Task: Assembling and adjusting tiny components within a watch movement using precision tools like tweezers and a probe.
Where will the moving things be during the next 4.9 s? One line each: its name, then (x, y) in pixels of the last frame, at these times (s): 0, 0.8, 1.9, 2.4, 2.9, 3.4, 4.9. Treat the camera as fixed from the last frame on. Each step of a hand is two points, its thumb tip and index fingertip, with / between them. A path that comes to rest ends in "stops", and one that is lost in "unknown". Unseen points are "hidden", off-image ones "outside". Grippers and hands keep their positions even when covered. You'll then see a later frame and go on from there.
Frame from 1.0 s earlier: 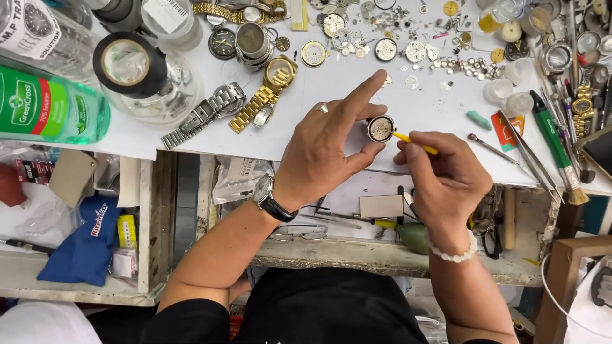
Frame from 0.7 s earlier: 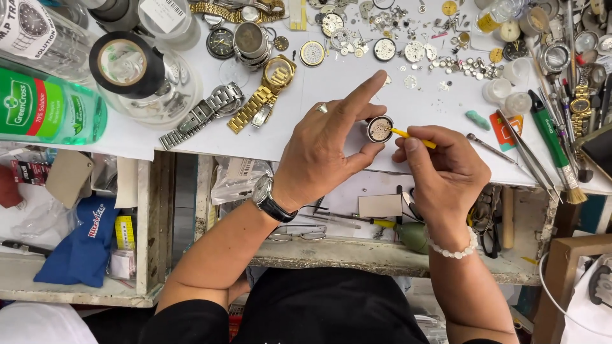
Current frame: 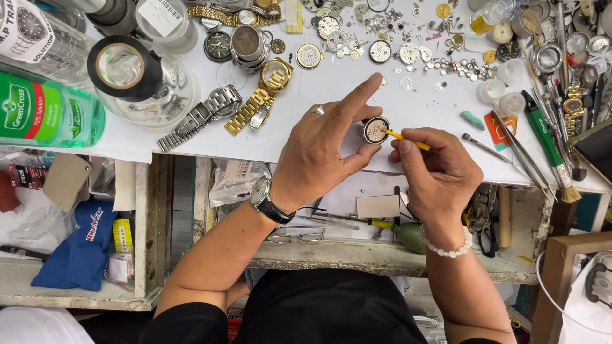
yellow probe tool: (408, 140) (473, 128) stops
steel tweezers: (522, 155) (533, 151) (506, 136) (482, 141) (475, 138) (474, 167) (435, 187)
tiny dark gear: hidden hidden hidden (452, 79) (464, 68) (425, 98) (425, 98)
left hand: (374, 145)/(372, 86) (380, 143)/(370, 73) stops
right hand: (406, 140)/(406, 134) (523, 150)/(530, 145) (469, 132)/(483, 127) (470, 134)/(475, 123) (465, 134)/(466, 123) (457, 158)/(466, 148) (421, 188)/(427, 183)

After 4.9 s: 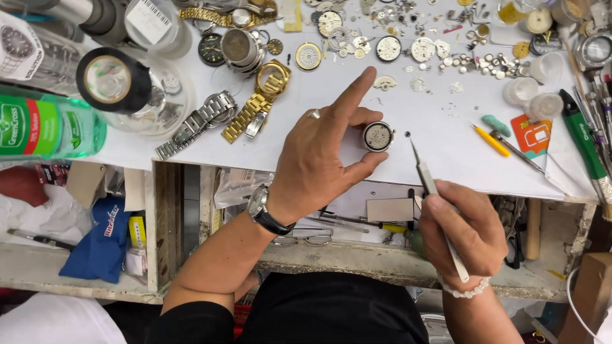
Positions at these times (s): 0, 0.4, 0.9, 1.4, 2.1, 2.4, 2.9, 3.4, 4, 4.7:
steel tweezers: (439, 210) (411, 210) (407, 207) (410, 208) (418, 211) (467, 205) (477, 172) (478, 190) stops
tiny dark gear: (407, 134) (366, 139) (368, 137) (371, 137) stops
right hand: (428, 205)/(433, 201) (402, 205)/(403, 202) (400, 201)/(397, 199) (402, 201)/(403, 199) (406, 199)/(410, 196) (452, 199)/(474, 184) (464, 161)/(481, 152) (470, 182)/(482, 177) stops

